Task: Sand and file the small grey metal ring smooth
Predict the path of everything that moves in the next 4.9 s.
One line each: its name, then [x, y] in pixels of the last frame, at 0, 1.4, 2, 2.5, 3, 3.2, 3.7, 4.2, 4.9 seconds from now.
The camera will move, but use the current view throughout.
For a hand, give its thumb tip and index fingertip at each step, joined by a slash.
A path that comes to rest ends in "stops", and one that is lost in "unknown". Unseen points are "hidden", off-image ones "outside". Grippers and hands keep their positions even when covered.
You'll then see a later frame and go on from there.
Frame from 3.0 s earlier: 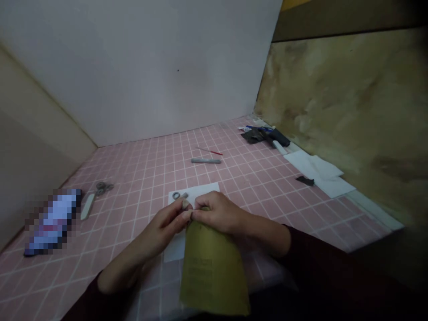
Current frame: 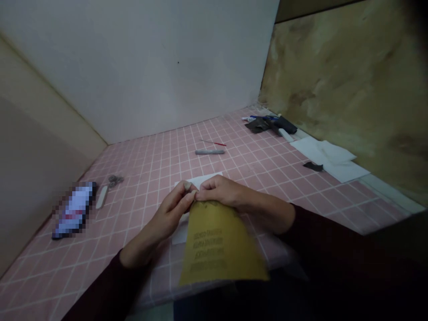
small grey ring: [195, 194] [195, 193] [192, 195] [193, 196] [195, 194] [195, 193] [190, 192] [184, 187] [192, 196]
yellow-backed sandpaper sheet: [219, 245] [225, 237] [219, 233] [216, 234] [217, 240] [220, 245] [229, 230] [233, 232] [217, 234]
left hand: [195, 194]/[197, 198] [193, 191]/[196, 196] [191, 190]/[194, 197] [192, 190]/[195, 197] [195, 191]/[196, 198] [195, 191]/[196, 199] [188, 189]/[194, 193] [182, 184]/[188, 189] [191, 192]/[193, 200]
right hand: [194, 199]/[205, 204] [192, 196]/[200, 205] [196, 194]/[208, 198] [196, 194]/[207, 198] [195, 195]/[207, 200] [193, 198]/[205, 203] [204, 184]/[215, 188] [199, 188]/[210, 194] [195, 195]/[209, 200]

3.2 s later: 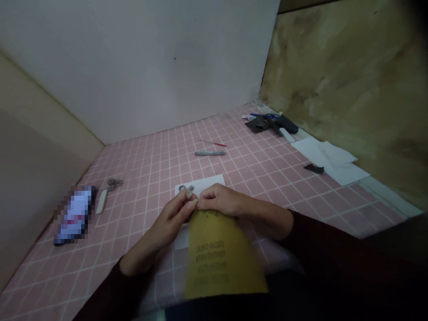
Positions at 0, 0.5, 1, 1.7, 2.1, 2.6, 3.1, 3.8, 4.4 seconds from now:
small grey ring: [197, 202] [192, 202] [185, 198] [193, 204] [195, 206] [194, 204] [195, 202] [194, 206] [195, 200]
yellow-backed sandpaper sheet: [222, 256] [232, 242] [236, 245] [219, 244] [222, 246] [220, 247] [230, 253] [220, 245] [234, 243]
left hand: [196, 201]/[197, 208] [189, 200]/[195, 203] [183, 195]/[189, 199] [192, 201]/[194, 208] [194, 202]/[195, 210] [194, 202]/[194, 208] [194, 204]/[197, 208] [194, 201]/[193, 210] [193, 207]/[196, 202]
right hand: [195, 207]/[206, 212] [205, 193]/[216, 198] [200, 199]/[212, 204] [197, 204]/[210, 208] [196, 206]/[212, 209] [196, 206]/[209, 211] [195, 209]/[206, 214] [197, 205]/[204, 207] [196, 200]/[196, 197]

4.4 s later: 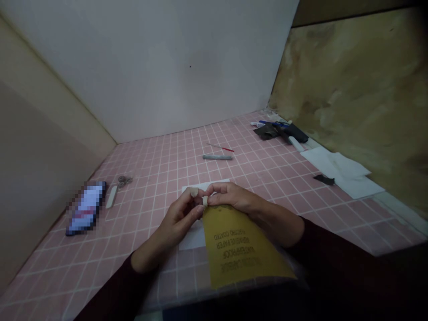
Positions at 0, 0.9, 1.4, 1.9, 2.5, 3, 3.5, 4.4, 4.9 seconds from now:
yellow-backed sandpaper sheet: [242, 247] [228, 254] [232, 255] [229, 257] [228, 253] [227, 255] [232, 264] [227, 265] hidden
left hand: [203, 208]/[205, 203] [205, 208]/[204, 210] [204, 205]/[202, 211] [205, 208]/[201, 215] [204, 207]/[200, 218] [204, 207]/[200, 219] [203, 207]/[202, 217] stops
right hand: [206, 201]/[206, 199] [207, 207]/[218, 213] [206, 209]/[212, 214] [205, 213]/[214, 216] [207, 211]/[217, 216] [206, 213]/[217, 216] [204, 214]/[212, 217] [202, 212]/[211, 217] unknown

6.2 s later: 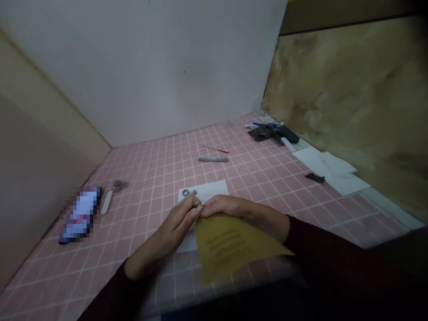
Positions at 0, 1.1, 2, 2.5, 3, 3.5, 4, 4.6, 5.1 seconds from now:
small grey ring: [199, 204] [194, 203] [200, 209] [197, 208] [186, 201] [187, 201] [191, 202] [198, 205] [202, 207]
yellow-backed sandpaper sheet: [232, 244] [226, 241] [205, 243] [208, 231] [253, 212] [273, 190] [237, 241] [239, 244] [243, 235]
left hand: [199, 207]/[199, 217] [192, 198]/[193, 210] [199, 208]/[201, 215] [197, 207]/[198, 214] [180, 199]/[192, 201] [183, 198]/[191, 207] [189, 199]/[193, 206] [199, 206]/[202, 206] [201, 212]/[204, 208]
right hand: [199, 215]/[205, 221] [203, 193]/[218, 201] [201, 200]/[205, 201] [204, 187]/[208, 195] [215, 173]/[220, 179] [217, 169]/[229, 180] [197, 203]/[207, 207] [199, 206]/[211, 207] [204, 211]/[206, 216]

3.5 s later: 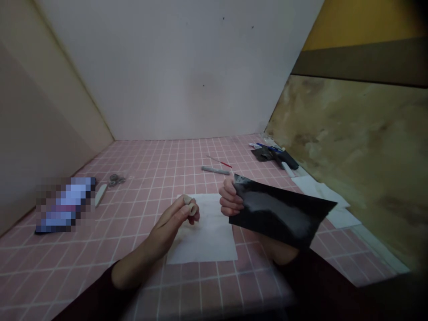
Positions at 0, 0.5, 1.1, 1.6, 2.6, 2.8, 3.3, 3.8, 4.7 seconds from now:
small grey ring: [193, 209] [196, 211] [202, 215] [205, 218] [204, 219] stops
yellow-backed sandpaper sheet: [281, 212] [240, 260] [240, 263] [245, 254] [237, 251] [230, 265] [234, 268] [231, 267] [228, 264]
left hand: [189, 205]/[195, 216] [194, 208]/[197, 215] [204, 216]/[205, 216] [204, 223]/[207, 219] [204, 222]/[204, 222] [203, 218]/[203, 223] stops
right hand: [228, 182]/[238, 195] [203, 213]/[210, 218] [203, 216]/[214, 219] [208, 222]/[208, 228] [204, 222]/[208, 227] [205, 220]/[212, 221] stops

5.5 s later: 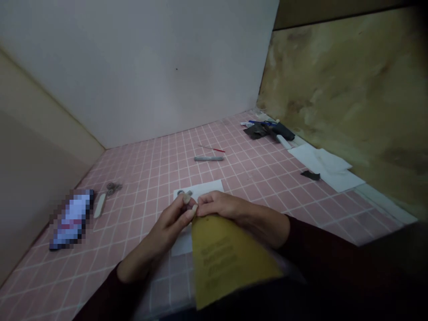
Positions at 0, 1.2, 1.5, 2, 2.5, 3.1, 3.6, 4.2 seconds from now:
yellow-backed sandpaper sheet: [229, 256] [226, 262] [223, 251] [226, 251] [225, 253] [228, 243] [224, 235] [227, 250]

